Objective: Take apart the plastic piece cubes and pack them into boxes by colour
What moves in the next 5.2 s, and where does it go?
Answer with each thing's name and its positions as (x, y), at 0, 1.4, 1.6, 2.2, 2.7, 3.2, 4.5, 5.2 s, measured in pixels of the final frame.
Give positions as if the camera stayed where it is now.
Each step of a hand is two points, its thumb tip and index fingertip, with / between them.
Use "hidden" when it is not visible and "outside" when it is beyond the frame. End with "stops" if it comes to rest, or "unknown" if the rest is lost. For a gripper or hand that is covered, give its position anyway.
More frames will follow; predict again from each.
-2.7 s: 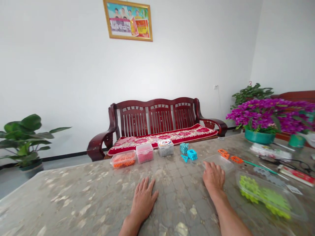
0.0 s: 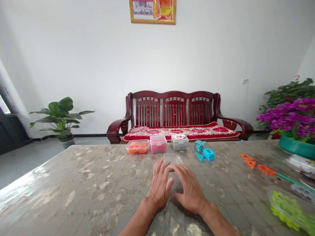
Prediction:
clear plastic box: (172, 172) (170, 176) (171, 177) (178, 179) (181, 171) (171, 181) (171, 184) (168, 184)
clear plastic lid: (172, 165) (171, 168) (172, 169) (178, 172) (180, 167) (171, 169) (171, 175) (170, 174)
left hand: (173, 178)/(174, 171) (176, 180)/(175, 179) (177, 180)/(174, 180) (174, 180)/(174, 184) (167, 172)/(173, 174) (172, 173)/(171, 174) (174, 173)/(168, 176) (169, 168)/(165, 174)
right hand: (178, 190)/(173, 168) (181, 180)/(176, 180) (180, 179)/(177, 182) (184, 172)/(181, 175) (173, 186)/(173, 184) (182, 178)/(175, 174) (179, 177)/(174, 180) (176, 176)/(172, 175)

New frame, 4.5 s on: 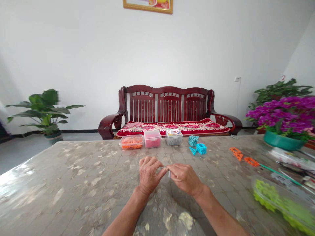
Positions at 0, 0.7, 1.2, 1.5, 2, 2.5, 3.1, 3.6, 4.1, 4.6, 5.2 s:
clear plastic box: (165, 177) (162, 178) (162, 179) (162, 178) (161, 174) (164, 176) (159, 171) (155, 168) (157, 169) (160, 169) (162, 167)
clear plastic lid: (165, 168) (164, 168) (163, 169) (164, 168) (162, 161) (163, 162) (181, 158) (185, 165) (190, 167) (213, 176) (234, 176)
left hand: (169, 167)/(162, 169) (164, 162)/(160, 168) (164, 163)/(159, 171) (162, 162)/(158, 173) (164, 166)/(162, 168) (153, 169)/(155, 155) (144, 168)/(148, 156) (141, 166)/(144, 157) (145, 162)/(147, 158) (149, 163)/(151, 161) (146, 160)/(151, 163)
right hand: (173, 171)/(168, 173) (170, 169)/(166, 169) (170, 169)/(169, 174) (170, 169)/(168, 174) (169, 168)/(165, 170) (173, 168)/(168, 169) (192, 160)/(185, 155) (182, 174)/(180, 171) (182, 179)/(181, 173) (207, 180)/(204, 173) (210, 162)/(208, 151)

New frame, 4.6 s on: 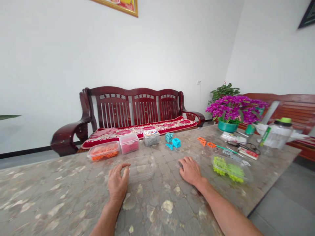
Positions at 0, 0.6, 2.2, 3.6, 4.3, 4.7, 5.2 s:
clear plastic lid: (186, 164) (199, 158) stops
bright blue plastic piece cube: (176, 143) (176, 143) hidden (161, 159) stops
teal plastic piece cube: (169, 138) (169, 138) (169, 138) (169, 138) (169, 138) (171, 143) (172, 152)
left hand: (127, 168)/(129, 166) (123, 166)/(129, 167) (134, 166)/(135, 159) (139, 178)/(137, 166) (135, 182)/(137, 169) (135, 178)/(133, 177) (132, 181)/(127, 181)
right hand: (182, 168)/(179, 163) (183, 153)/(181, 144) unknown

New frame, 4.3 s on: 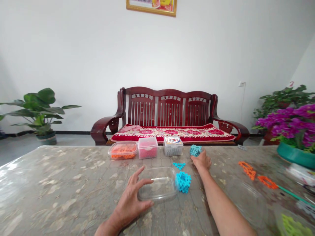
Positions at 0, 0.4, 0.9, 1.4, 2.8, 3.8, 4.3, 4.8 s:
clear plastic box: (157, 184) (156, 182) (153, 185) (152, 188) (153, 191) (153, 194) (158, 195) (158, 195)
teal plastic piece cube: (195, 151) (197, 159) (198, 175) (199, 179) (199, 183) (195, 189) (195, 189) (197, 182)
teal lattice square piece: hidden hidden hidden hidden hidden (160, 184) (152, 199) (152, 199)
left hand: (146, 201)/(151, 184) (146, 196)/(144, 194) (143, 199)/(138, 198) (142, 204)/(143, 184) (146, 210)/(146, 183) (150, 213)/(145, 173) (151, 217)/(145, 172) (149, 210)/(146, 173)
right hand: (193, 156)/(202, 152) (195, 164)/(203, 158) (196, 182)/(204, 170) (195, 185)/(206, 168) (198, 182)/(199, 169) (161, 194)/(162, 169) (187, 172)/(186, 162) (199, 181)/(193, 165)

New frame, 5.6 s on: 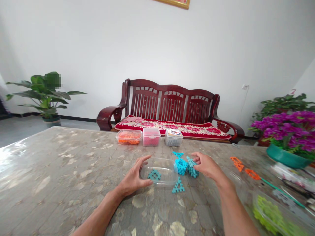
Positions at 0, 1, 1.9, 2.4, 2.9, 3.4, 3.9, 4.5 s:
teal solid square piece: hidden (188, 157) (166, 177) stops
teal solid square piece: hidden hidden hidden hidden (166, 165) (152, 173) stops
right hand: (196, 168)/(190, 157) (191, 164)/(186, 151) (194, 171)/(191, 158) (197, 169)/(193, 158) (166, 175)/(165, 161) (175, 161)/(172, 153) (194, 170)/(191, 160) (187, 168)/(180, 155)

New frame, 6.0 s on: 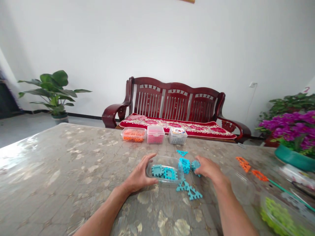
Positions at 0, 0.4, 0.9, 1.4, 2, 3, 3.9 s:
teal solid square piece: hidden (192, 157) (171, 175) stops
teal perforated square piece: hidden hidden hidden hidden (190, 157) (156, 171) (156, 171)
right hand: (197, 172)/(195, 160) (193, 165)/(189, 151) (192, 168)/(185, 155) (201, 172)/(195, 162) (193, 164)/(188, 152) (198, 174)/(194, 162) (176, 172)/(172, 156)

